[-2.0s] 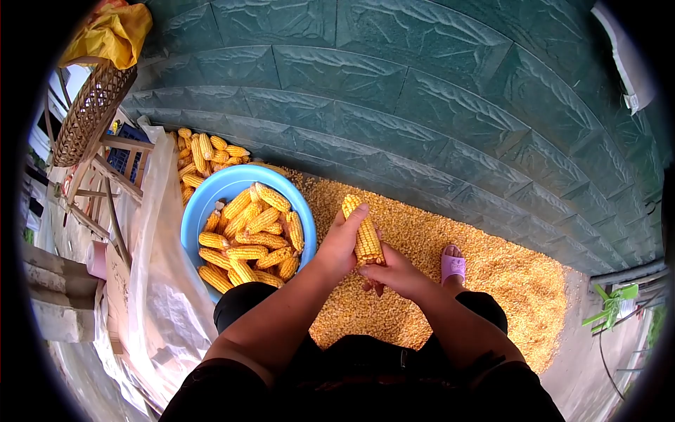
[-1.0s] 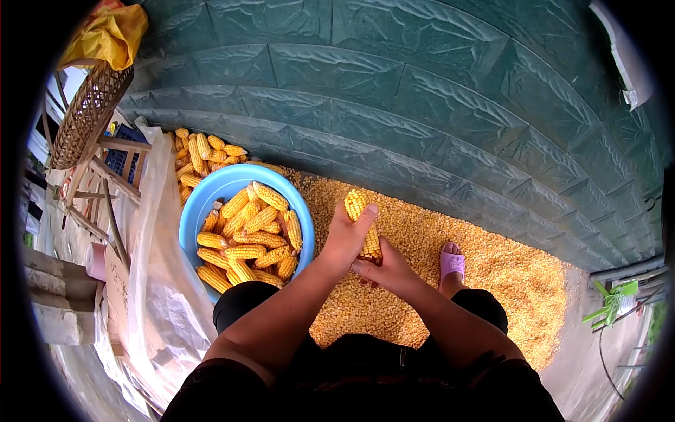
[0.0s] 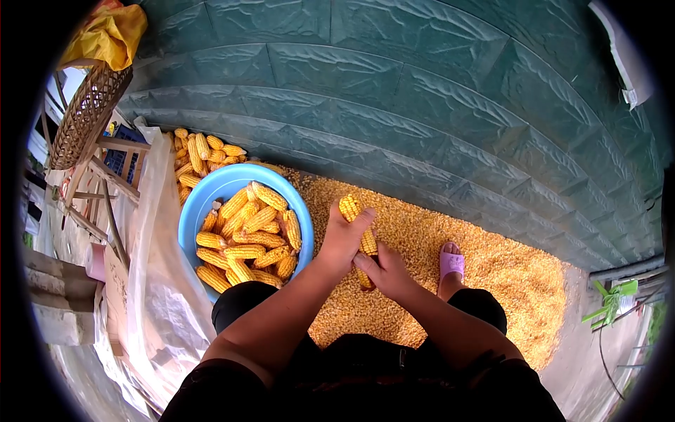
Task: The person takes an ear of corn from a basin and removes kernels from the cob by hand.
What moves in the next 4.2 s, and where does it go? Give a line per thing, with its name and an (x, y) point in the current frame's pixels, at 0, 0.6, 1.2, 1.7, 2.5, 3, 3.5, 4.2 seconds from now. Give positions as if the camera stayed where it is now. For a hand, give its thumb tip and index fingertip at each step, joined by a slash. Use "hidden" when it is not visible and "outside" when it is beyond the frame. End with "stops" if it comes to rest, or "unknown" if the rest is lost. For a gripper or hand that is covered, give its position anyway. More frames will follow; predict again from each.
left hand: (369, 210)/(357, 201) (366, 205)/(362, 207) (372, 207)/(367, 208) (373, 210)/(367, 211) (375, 213)/(376, 217) (358, 203)/(367, 210) (370, 210)/(373, 214) (363, 209)/(367, 212)
right hand: (358, 258)/(369, 236) (372, 250)/(355, 252) (355, 270)/(356, 260) (358, 267)/(356, 256) (355, 272)/(352, 260) (376, 245)/(355, 267) (355, 267)/(355, 265) (365, 258)/(355, 257)

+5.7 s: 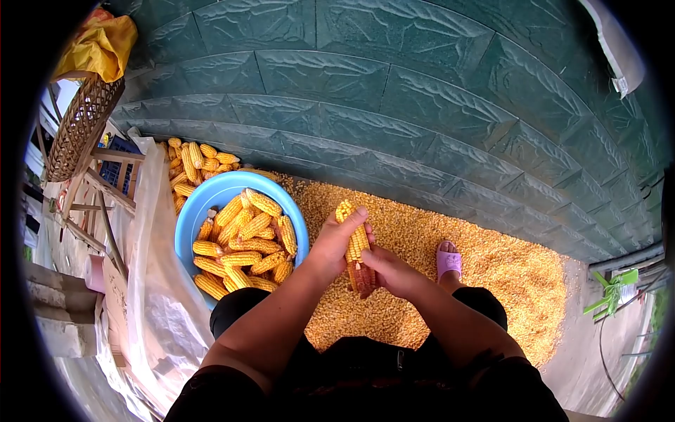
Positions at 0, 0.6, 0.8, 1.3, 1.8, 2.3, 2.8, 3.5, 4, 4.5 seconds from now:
right hand: (362, 256)/(351, 254) (357, 265)/(351, 254) (354, 263)/(352, 249) (362, 262)/(356, 255) (357, 260)/(365, 243) (363, 260)/(356, 252) (354, 273)/(346, 259) (365, 255)/(350, 252) (370, 254)/(352, 257) (353, 269)/(351, 264)

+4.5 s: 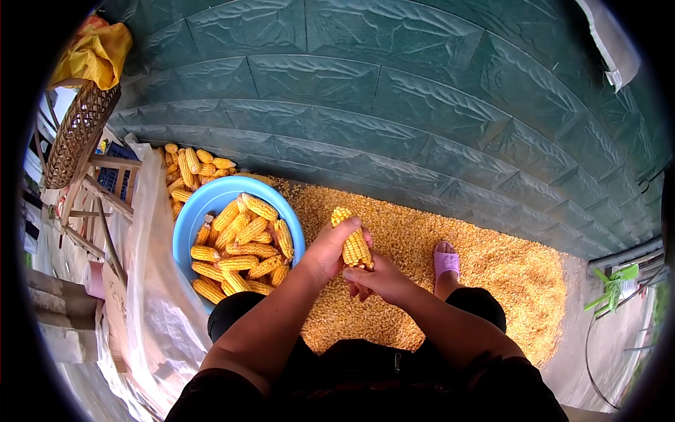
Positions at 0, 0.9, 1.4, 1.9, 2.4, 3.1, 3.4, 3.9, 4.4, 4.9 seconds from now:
left hand: (356, 219)/(361, 224) (350, 216)/(358, 222) (358, 217)/(361, 224) (358, 216)/(359, 222) (357, 215)/(357, 219) (356, 216)/(355, 216) (353, 216)/(353, 216) (357, 221)/(350, 213) (349, 214)/(353, 212) (359, 218)/(359, 220)
right hand: (347, 271)/(346, 267) (361, 259)/(347, 256) (348, 267)/(347, 253) (351, 264)/(352, 250) (349, 267)/(347, 249) (350, 263)/(357, 238) (354, 262)/(354, 249) (351, 260)/(366, 240) (361, 255)/(355, 246) (355, 260)/(352, 247)

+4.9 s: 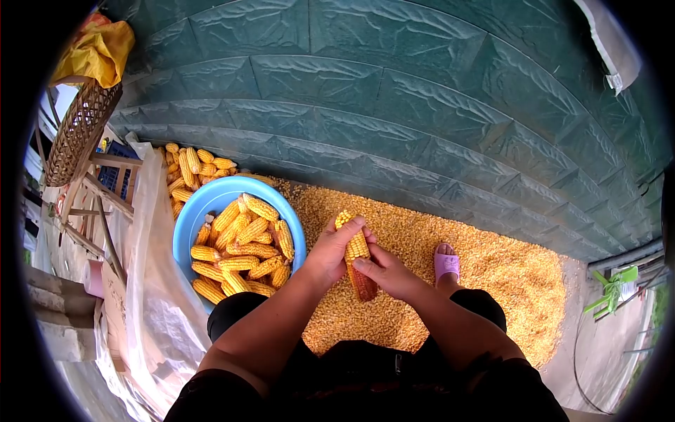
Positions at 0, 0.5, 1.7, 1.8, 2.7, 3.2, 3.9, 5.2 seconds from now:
right hand: (356, 261)/(354, 247) (359, 265)/(349, 257) (350, 274)/(353, 256) (350, 274)/(352, 252) (362, 267)/(349, 268) (350, 270)/(352, 252) (365, 261)/(348, 254) (358, 263)/(355, 244)

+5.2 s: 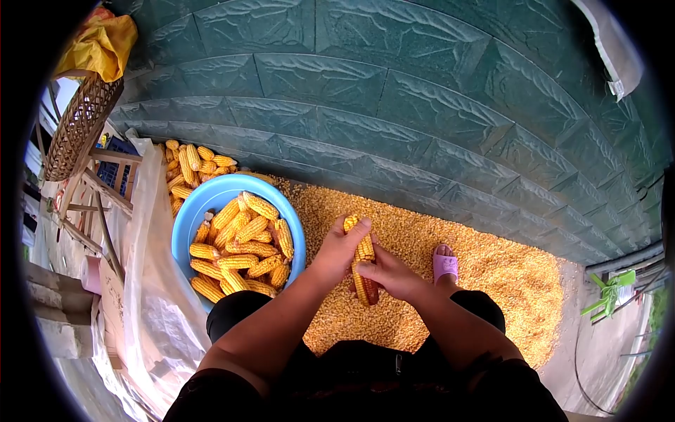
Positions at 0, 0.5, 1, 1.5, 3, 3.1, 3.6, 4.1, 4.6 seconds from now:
right hand: (360, 263)/(356, 243) (361, 269)/(356, 254) (358, 268)/(352, 250) (354, 267)/(361, 249) (365, 257)/(350, 249) (369, 252)/(349, 248) (358, 263)/(353, 248) (369, 252)/(351, 263) (355, 267)/(351, 263)

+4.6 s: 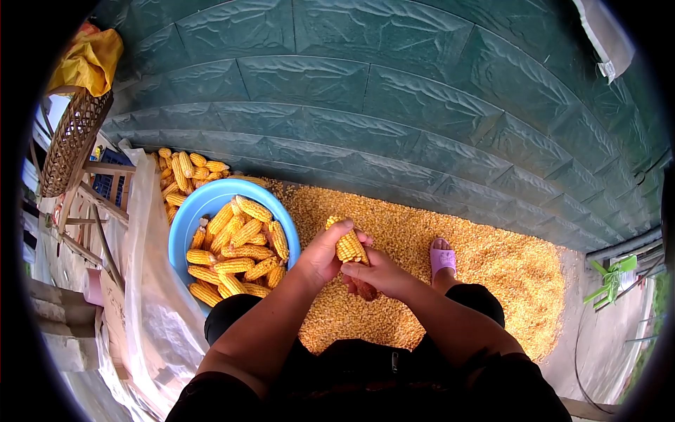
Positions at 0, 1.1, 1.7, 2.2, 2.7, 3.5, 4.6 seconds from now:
right hand: (346, 266)/(343, 262) (346, 265)/(348, 250) (349, 268)/(344, 259) (357, 256)/(344, 263) (347, 266)/(342, 258) (350, 264)/(352, 242) (346, 268)/(356, 239)

